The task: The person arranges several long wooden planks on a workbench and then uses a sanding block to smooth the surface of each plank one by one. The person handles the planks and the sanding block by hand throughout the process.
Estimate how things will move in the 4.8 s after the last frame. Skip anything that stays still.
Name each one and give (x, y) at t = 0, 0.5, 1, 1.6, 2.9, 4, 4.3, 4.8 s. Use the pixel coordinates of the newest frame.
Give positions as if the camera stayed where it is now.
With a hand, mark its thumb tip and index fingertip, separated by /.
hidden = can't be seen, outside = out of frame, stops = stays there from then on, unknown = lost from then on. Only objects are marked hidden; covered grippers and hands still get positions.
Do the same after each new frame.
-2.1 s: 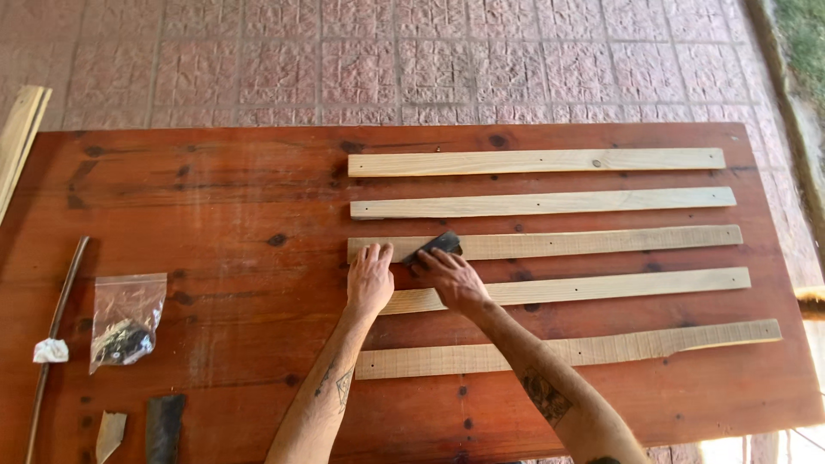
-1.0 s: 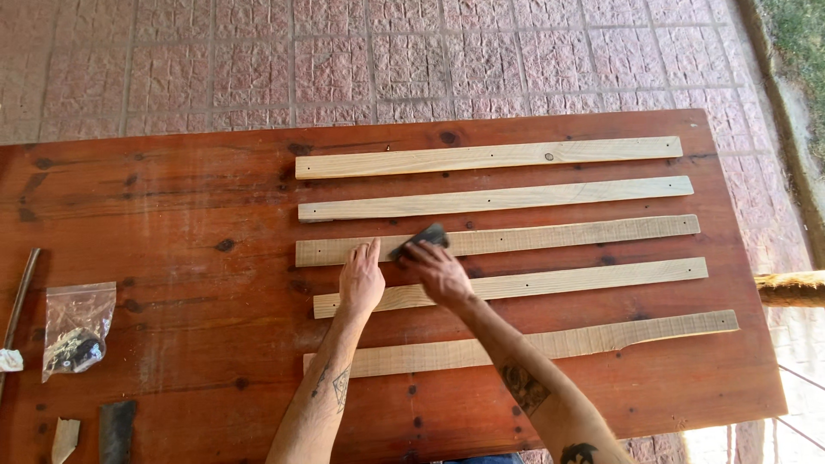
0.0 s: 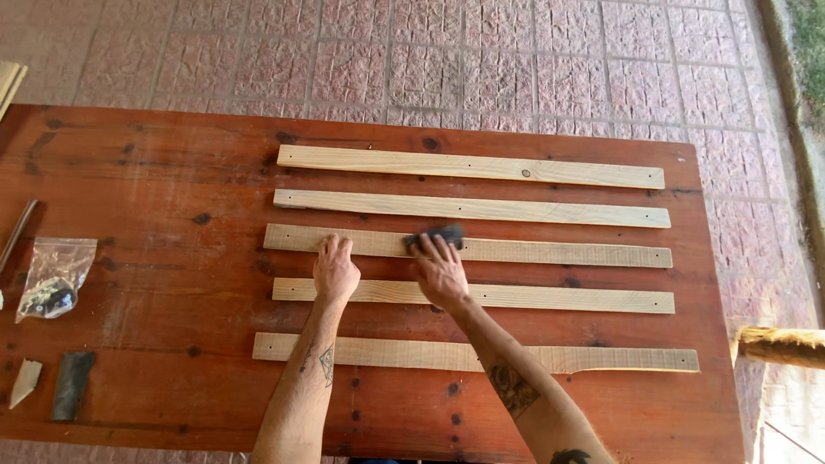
dark gray sanding block: (434, 238) (439, 240) (438, 245) (468, 246) (534, 246) (588, 248) (609, 252) (633, 253)
left hand: (346, 259)/(348, 245) (348, 262)/(348, 240) (401, 265)/(406, 244) (407, 264)/(408, 248) (444, 273)/(451, 254) (448, 274)/(456, 250) stops
right hand: (410, 270)/(407, 253) (419, 268)/(417, 251) (439, 268)/(429, 264) (463, 267)/(449, 257) (514, 268)/(502, 257) (572, 270)/(556, 260) (589, 268)/(575, 258) (618, 273)/(603, 262)

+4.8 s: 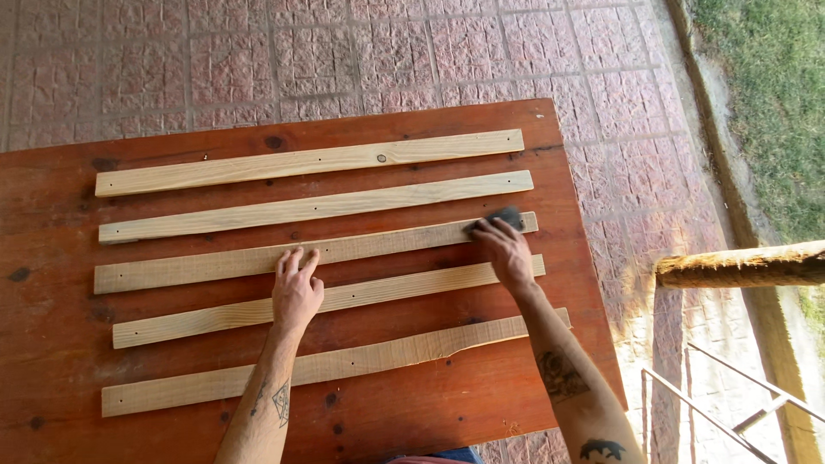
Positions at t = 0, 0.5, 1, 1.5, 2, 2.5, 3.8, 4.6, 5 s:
dark gray sanding block: (496, 223) (521, 223) (544, 230) (527, 275) (352, 317) (167, 332) (148, 317) (176, 313) (197, 314)
left hand: (313, 281)/(317, 253) (313, 283)/(315, 254) (311, 283)/(314, 254) (324, 284)/(324, 254) (302, 343)/(300, 318) (133, 368)/(117, 336) (110, 354)/(98, 311) (130, 346)/(137, 320) (133, 344)/(139, 319)
right hand: (487, 245)/(469, 236) (513, 246)/(498, 235) (533, 246)/(519, 235) (522, 293)/(506, 277) (355, 338)/(334, 331) (165, 359)/(150, 356) (146, 343)/(136, 339) (171, 339)/(160, 335) (196, 335)/(179, 329)

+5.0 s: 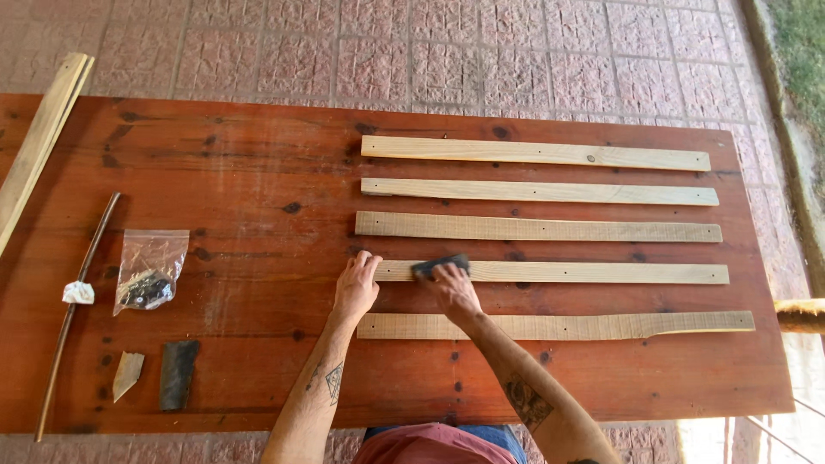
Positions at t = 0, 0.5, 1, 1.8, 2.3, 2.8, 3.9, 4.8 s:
dark gray sanding block: (441, 266) (460, 265) (479, 265) (501, 264) (524, 261) (519, 264) (539, 270) (587, 262)
left hand: (369, 286)/(379, 265) (388, 285)/(396, 263) (415, 286)/(423, 270) (428, 288)/(426, 265) (466, 285)/(466, 269) (482, 293)/(483, 273) (483, 295)/(490, 271) (538, 290)/(542, 269)
right hand: (439, 284)/(423, 276) (453, 281)/(436, 274) (468, 283)/(458, 276) (489, 284)/(474, 273) (507, 282)/(494, 268) (514, 287)/(503, 283) (532, 288)/(523, 283) (581, 283)/(566, 282)

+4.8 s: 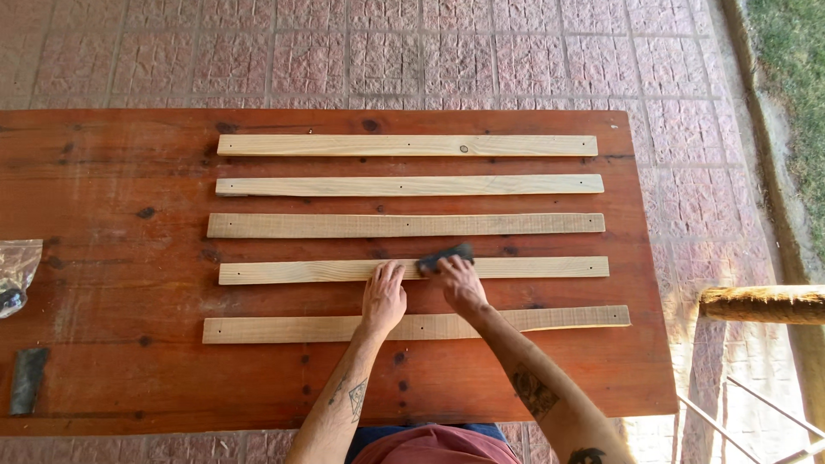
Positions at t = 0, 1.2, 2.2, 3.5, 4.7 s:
dark gray sanding block: (446, 258) (501, 258) (529, 267) (620, 270) (648, 286)
left hand: (399, 288)/(404, 266) (403, 290)/(406, 273) (449, 301)/(458, 276) (506, 301)/(515, 277) (501, 303)/(513, 280)
right hand: (439, 280)/(426, 279) (488, 281)/(471, 271) (524, 287)/(511, 271) (597, 284)/(589, 265) (633, 298)/(623, 284)

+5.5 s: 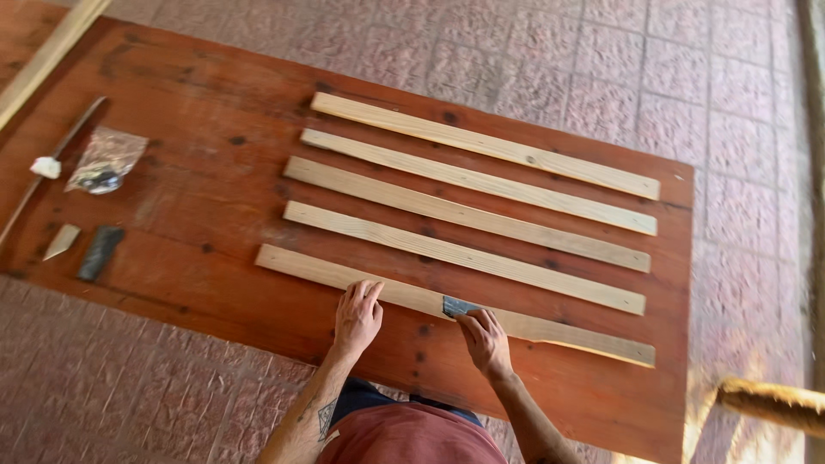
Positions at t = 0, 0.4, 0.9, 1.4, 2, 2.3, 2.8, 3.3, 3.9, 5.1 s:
dark gray sanding block: (464, 308) (332, 267) (298, 259) (295, 245) (302, 253) (313, 251) (309, 256) (314, 255) (333, 258) (330, 268)
left hand: (374, 303)/(382, 285) (277, 280)/(282, 254) (262, 271)/(271, 236) (257, 269)/(263, 239) (266, 271)/(275, 250) (268, 271)/(276, 254) (262, 270)/(273, 255) (278, 272)/(289, 261) stops
right hand: (460, 321)/(456, 319) (324, 280)/(325, 283) (281, 269)/(279, 267) (278, 262)/(275, 261) (286, 263)/(284, 253) (300, 269)/(293, 258) (297, 275)/(288, 267) (308, 278)/(296, 269) (321, 279)/(309, 267) (328, 297)/(314, 278)

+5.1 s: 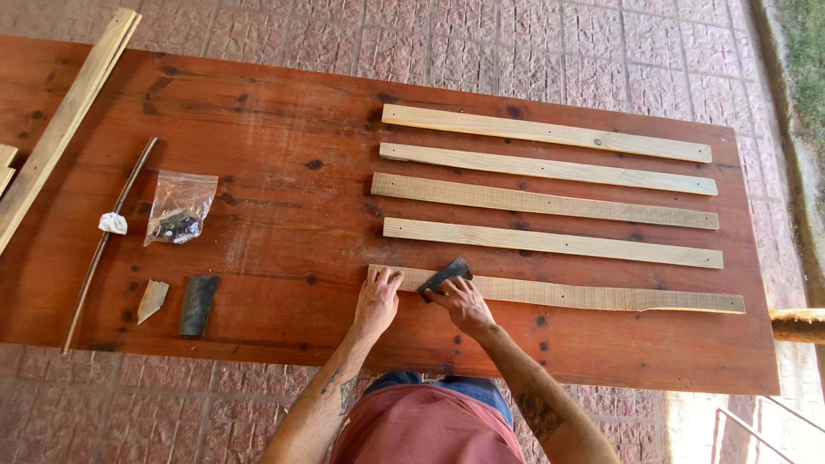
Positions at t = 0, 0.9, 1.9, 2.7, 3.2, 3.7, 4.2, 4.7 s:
dark gray sanding block: (445, 277) (484, 271) (495, 276) (527, 272) (542, 278) (540, 281) (550, 292) (577, 289)
left hand: (392, 293)/(401, 276) (425, 301)/(432, 285) (435, 300)/(439, 285) (472, 315)/(478, 285) (471, 313)/(476, 284) (503, 313)/(515, 284) (503, 315)/(516, 289) (503, 318)/(515, 294)
right hand: (448, 306)/(432, 290) (479, 295)/(460, 286) (499, 299)/(477, 294) (521, 299)/(506, 295) (540, 302)/(522, 295) (545, 306)/(525, 299) (551, 311)/(532, 305) (562, 311)/(550, 297)

